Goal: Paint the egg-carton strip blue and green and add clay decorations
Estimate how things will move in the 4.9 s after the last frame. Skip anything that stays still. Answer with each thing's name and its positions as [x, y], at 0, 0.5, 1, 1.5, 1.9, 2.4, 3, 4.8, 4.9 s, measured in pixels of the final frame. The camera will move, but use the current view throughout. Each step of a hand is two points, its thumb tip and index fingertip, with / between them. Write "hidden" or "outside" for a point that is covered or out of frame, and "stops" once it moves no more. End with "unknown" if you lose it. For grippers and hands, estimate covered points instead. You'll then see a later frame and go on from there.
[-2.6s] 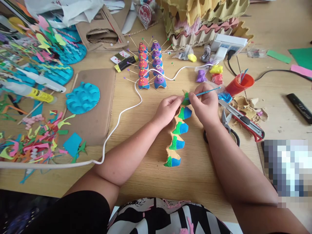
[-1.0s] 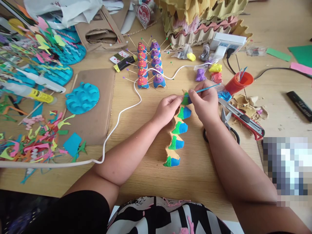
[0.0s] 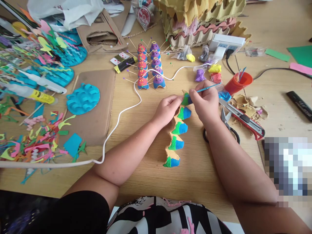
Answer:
thin blue craft tool: [206, 88] [205, 88] [205, 88] [205, 88] [204, 88] [205, 88] [205, 88] hidden [199, 81]

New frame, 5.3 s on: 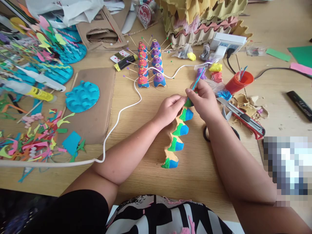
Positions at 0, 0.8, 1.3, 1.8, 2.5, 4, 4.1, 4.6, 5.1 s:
blue and green egg-carton strip: [178, 131] [178, 130] [175, 122] [173, 117] [173, 120] [171, 121] stops
thin blue craft tool: [197, 81] [202, 80] [210, 80] [203, 93] [201, 95] [202, 89] stops
left hand: [189, 96]/[183, 107] [188, 94]/[182, 106] [180, 85]/[181, 94] [172, 77]/[176, 94] [170, 73]/[182, 91] [170, 84]/[179, 87] [171, 84]/[180, 87] [171, 86]/[181, 88] [172, 84]/[180, 90]
right hand: [183, 89]/[187, 91] [189, 83]/[192, 89] [202, 74]/[199, 86] [188, 83]/[189, 93] [186, 89]/[187, 94] [190, 88]/[191, 91] [190, 88]/[191, 91] stops

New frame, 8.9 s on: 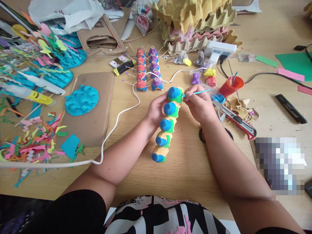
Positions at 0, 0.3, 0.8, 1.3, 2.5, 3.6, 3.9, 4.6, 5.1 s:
blue and green egg-carton strip: [168, 125] [168, 125] [168, 124] [168, 124] [171, 122] [175, 124] [176, 124] [179, 127] [179, 127]
thin blue craft tool: [197, 92] [197, 92] [195, 93] [194, 95] [189, 99] [192, 97] [192, 96] [197, 92] [198, 92]
left hand: [169, 90]/[177, 90] [168, 90]/[177, 92] [170, 90]/[180, 92] [168, 90]/[178, 89] [168, 88]/[173, 92] [172, 87]/[178, 91] [170, 87]/[179, 91] [178, 95]/[181, 97] [178, 95]/[180, 97]
right hand: [185, 91]/[189, 96] [184, 93]/[188, 96] [182, 94]/[186, 95] [181, 96]/[186, 97] [173, 99]/[183, 102] [177, 99]/[183, 98] [176, 99]/[184, 97] [183, 92]/[187, 90] [183, 92]/[188, 89]

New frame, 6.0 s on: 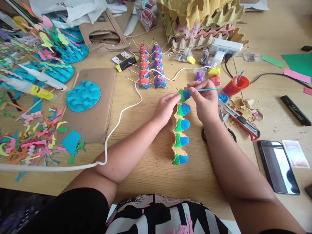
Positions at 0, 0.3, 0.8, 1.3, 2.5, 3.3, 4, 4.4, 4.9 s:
blue and green egg-carton strip: [182, 125] [182, 125] [182, 126] [182, 126] [175, 118] [178, 118] [181, 121] stops
left hand: [183, 93]/[184, 96] [183, 93]/[183, 97] [183, 93]/[185, 96] [183, 93]/[182, 100] [174, 84]/[182, 90] [176, 81]/[168, 98] [182, 97]/[179, 102] [177, 93]/[165, 105] [178, 84]/[178, 93]
right hand: [190, 89]/[192, 87] [192, 87]/[194, 88] [194, 86]/[194, 87] [200, 82]/[200, 88] [192, 85]/[188, 95] [193, 92]/[192, 93] [199, 95]/[193, 93] [198, 95]/[193, 94] [197, 94]/[192, 93]

